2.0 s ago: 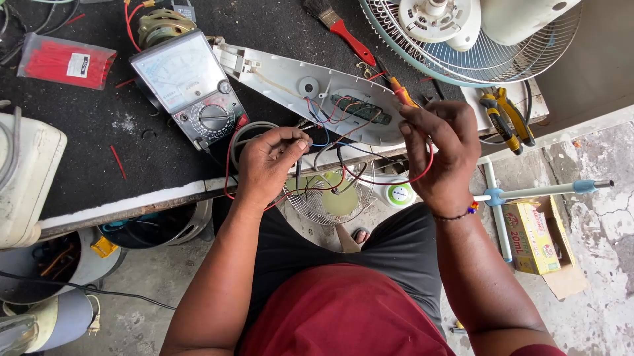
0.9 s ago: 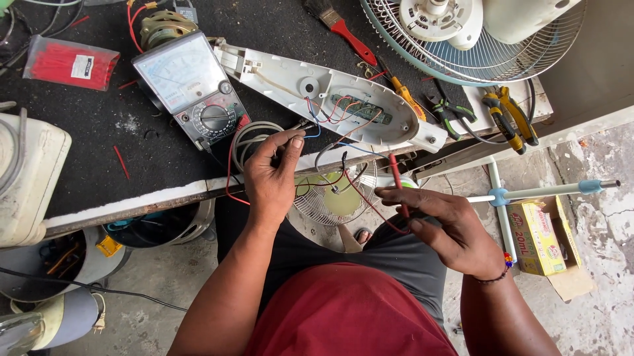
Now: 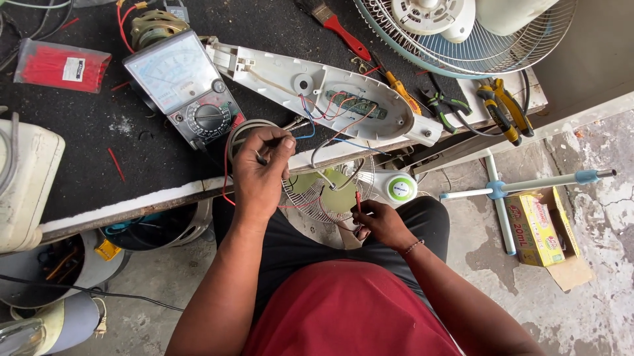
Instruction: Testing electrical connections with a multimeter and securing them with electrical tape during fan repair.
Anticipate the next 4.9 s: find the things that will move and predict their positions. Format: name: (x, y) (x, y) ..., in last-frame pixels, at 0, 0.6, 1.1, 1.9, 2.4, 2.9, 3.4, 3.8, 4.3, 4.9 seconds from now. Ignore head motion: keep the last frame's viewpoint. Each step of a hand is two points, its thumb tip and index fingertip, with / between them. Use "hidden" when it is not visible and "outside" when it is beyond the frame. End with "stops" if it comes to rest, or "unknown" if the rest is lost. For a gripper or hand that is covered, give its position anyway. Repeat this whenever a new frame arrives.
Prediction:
red multimeter probe: (359, 203) (330, 200) (354, 226) hidden hidden hidden hidden hidden hidden hidden
black multimeter probe: (267, 151) (297, 181) (308, 194) (319, 207) hidden hidden hidden hidden hidden hidden
left hand: (289, 141)/(286, 137) (301, 149)/(302, 147) (294, 129)/(301, 120) (284, 136)/(286, 128) (302, 137)/(304, 133) (320, 129)/(323, 123) (322, 116)/(325, 112) (334, 122)/(335, 117) (336, 125)/(336, 122) (336, 127)/(335, 119)
right hand: (352, 215)/(354, 214) (316, 216)/(312, 202) (344, 232)/(344, 227) (331, 225)/(337, 223) (374, 182)/(378, 174) (378, 154)/(379, 143) (352, 130)/(353, 125) (357, 123)/(367, 116) (369, 134)/(373, 117) (365, 107)/(368, 88)

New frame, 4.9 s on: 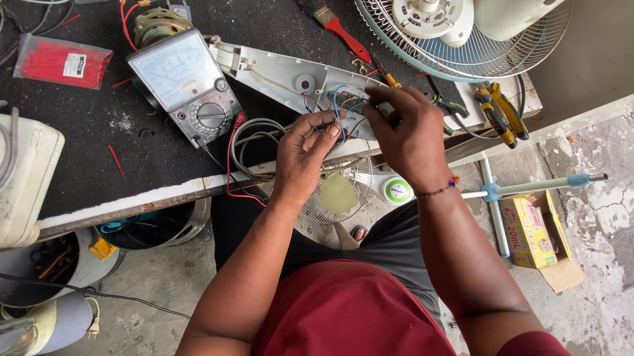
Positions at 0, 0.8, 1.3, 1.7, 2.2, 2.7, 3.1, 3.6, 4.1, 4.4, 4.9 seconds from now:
left hand: (337, 127)/(336, 120) (336, 127)/(338, 120) (324, 89)/(325, 82) (339, 88)/(343, 80) (342, 93)/(344, 86) (345, 97)/(348, 91) (344, 97)/(345, 91) (346, 98)/(346, 90) (345, 98)/(345, 91) (342, 94)/(348, 86) (311, 109)/(311, 103)
right hand: (365, 108)/(368, 90) (350, 90)/(348, 83) (360, 90)/(355, 85) (358, 86)/(351, 84) (354, 92)/(352, 82) (359, 93)/(359, 89) (356, 100)/(360, 83) (355, 101)/(358, 98) (356, 105)/(359, 98) (355, 101)/(358, 93) (400, 100)/(403, 94)

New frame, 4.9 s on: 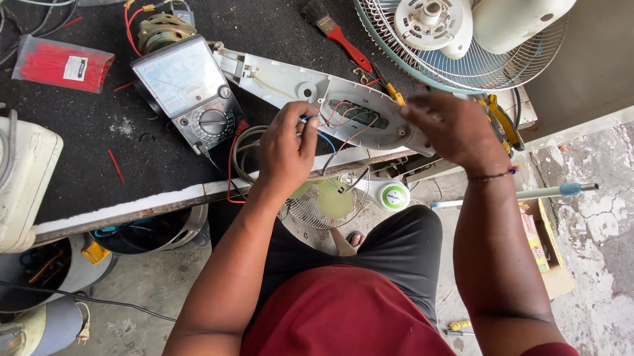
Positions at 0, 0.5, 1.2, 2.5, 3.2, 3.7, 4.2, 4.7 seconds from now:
white plastic fan control housing with wires: (323, 102) (315, 128) (309, 132) stops
coiled grey power cord: (255, 153) (250, 151) (246, 154) stops
left hand: (314, 118)/(314, 112) (293, 129)/(297, 122) (296, 133)/(298, 132) (298, 137)/(300, 132) (294, 137)/(297, 132) (293, 138)/(296, 130) (295, 137)/(297, 131) (297, 139)/(299, 136)
right hand: (402, 111)/(404, 105) (372, 175)/(379, 153) (339, 128)/(335, 111) (303, 132)/(303, 124) (304, 128)/(297, 118) (304, 130)/(305, 125) (302, 134)/(306, 129) (311, 115)/(313, 114)

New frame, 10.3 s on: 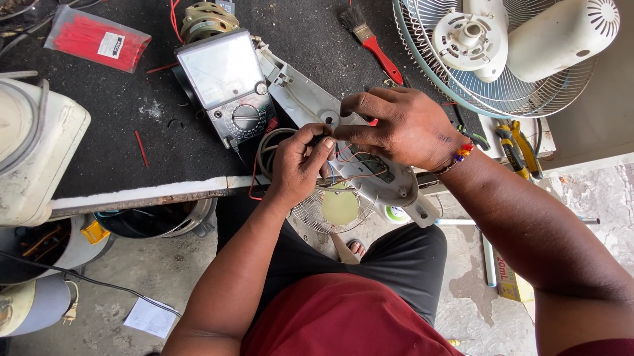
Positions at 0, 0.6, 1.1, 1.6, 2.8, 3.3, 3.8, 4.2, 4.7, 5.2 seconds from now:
left hand: (328, 140)/(334, 136) (330, 141)/(336, 139) (330, 140)/(334, 134) (339, 141)/(343, 138) (337, 138)/(345, 133) (339, 136)/(343, 131) (339, 137)/(345, 133) (335, 139)/(344, 133) (338, 139)/(345, 135) (341, 138)/(346, 134)
right hand: (341, 134)/(344, 133) (344, 140)/(346, 136) (335, 133)/(340, 134) (352, 130)/(348, 131) (356, 128)/(353, 136) (360, 131)/(347, 128) (361, 135)/(357, 131) (354, 145)/(356, 141) (360, 137)/(349, 132) (363, 126)/(359, 124)

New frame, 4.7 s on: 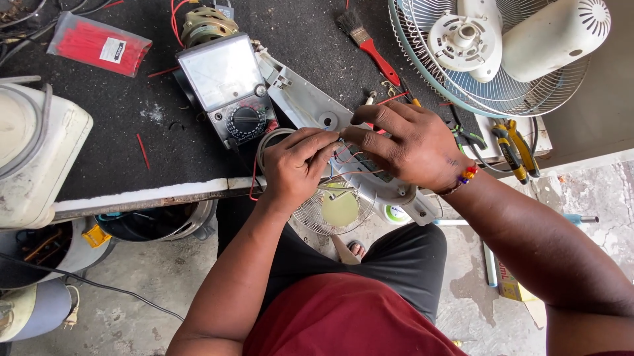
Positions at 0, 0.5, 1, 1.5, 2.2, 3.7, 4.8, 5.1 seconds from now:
coiled grey power cord: (272, 150) (273, 152) (276, 147) (274, 145) (276, 146) (288, 161) stops
small translucent wire cap: hidden hidden hidden hidden (446, 119) (409, 121) stops
roll of black electrical tape: hidden hidden hidden hidden hidden hidden (124, 110) (263, 145)
left hand: (335, 140)/(343, 136) (339, 138)/(344, 134) (323, 136)/(327, 131) (321, 138)/(327, 127) (319, 141)/(324, 132) (253, 148)/(256, 135) (118, 107)/(123, 108) (231, 154)/(250, 141)
right hand: (357, 137)/(346, 132) (359, 126)/(356, 125) (423, 129)/(421, 117) (407, 130)/(409, 123) (456, 119)/(446, 111) (477, 172)/(479, 167) (457, 175)/(465, 166) (438, 203)/(440, 187)

